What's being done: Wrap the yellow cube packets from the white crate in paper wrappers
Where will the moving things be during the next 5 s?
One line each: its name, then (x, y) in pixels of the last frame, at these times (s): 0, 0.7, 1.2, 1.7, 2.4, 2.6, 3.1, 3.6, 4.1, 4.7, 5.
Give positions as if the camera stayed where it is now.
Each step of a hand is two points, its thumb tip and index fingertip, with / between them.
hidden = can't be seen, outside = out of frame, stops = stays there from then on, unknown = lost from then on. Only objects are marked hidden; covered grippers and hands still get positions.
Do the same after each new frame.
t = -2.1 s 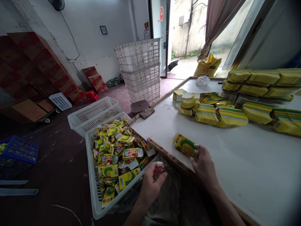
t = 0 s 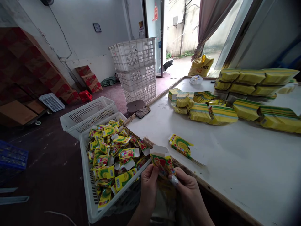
yellow paper carton wrapper: (163, 164) (170, 178) (176, 187) (169, 183) (112, 125) hidden hidden hidden hidden hidden hidden
yellow paper carton wrapper: (181, 144) (181, 144) (181, 144) (181, 144) (181, 145) (181, 144) (153, 169) (163, 171) (173, 180) stops
left hand: (157, 165)/(159, 163) (177, 199)/(167, 168) (178, 203)/(175, 175) (170, 191)/(166, 172) (131, 137)/(109, 129) (143, 148)/(132, 137) (145, 164)/(158, 159) (158, 166)/(161, 164) (180, 198)/(171, 169) (180, 196)/(173, 168) (172, 191)/(163, 168)
right hand: (169, 178)/(165, 177) (180, 184)/(181, 170) (178, 183)/(171, 165) (182, 189)/(168, 174) (191, 154)/(190, 144) (192, 154)/(188, 147) (163, 185)/(166, 164) (176, 176)/(173, 174) (180, 181)/(190, 160) (174, 190)/(167, 171) (181, 189)/(169, 172)

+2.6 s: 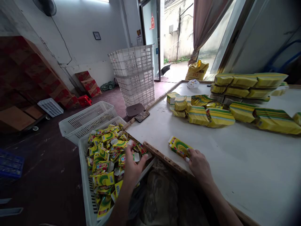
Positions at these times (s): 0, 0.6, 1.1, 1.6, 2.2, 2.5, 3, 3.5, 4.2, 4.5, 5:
yellow paper carton wrapper: (180, 148) (153, 174) (163, 176) (173, 184) (171, 187) (171, 185) (165, 176) hidden hidden hidden hidden
yellow paper carton wrapper: hidden (181, 148) (181, 148) (181, 148) (181, 148) (181, 148) (181, 148) (180, 147) (181, 147) (164, 165) (160, 176)
left hand: (143, 153)/(132, 142) (145, 169)/(157, 163) (158, 170)/(161, 168) (181, 204)/(170, 174) (181, 202)/(172, 172) (172, 196)/(163, 172) (165, 181)/(153, 162) (147, 165)/(138, 158) (159, 172)/(156, 167) (157, 178)/(157, 163) (149, 171)/(159, 168)
right hand: (191, 157)/(187, 150) (163, 190)/(166, 168) (176, 181)/(173, 179) (180, 186)/(189, 164) (175, 195)/(167, 175) (182, 194)/(169, 177) (176, 187)/(175, 163) (194, 159)/(189, 151) (194, 159)/(188, 146) (175, 179)/(175, 161) (162, 196)/(163, 176)

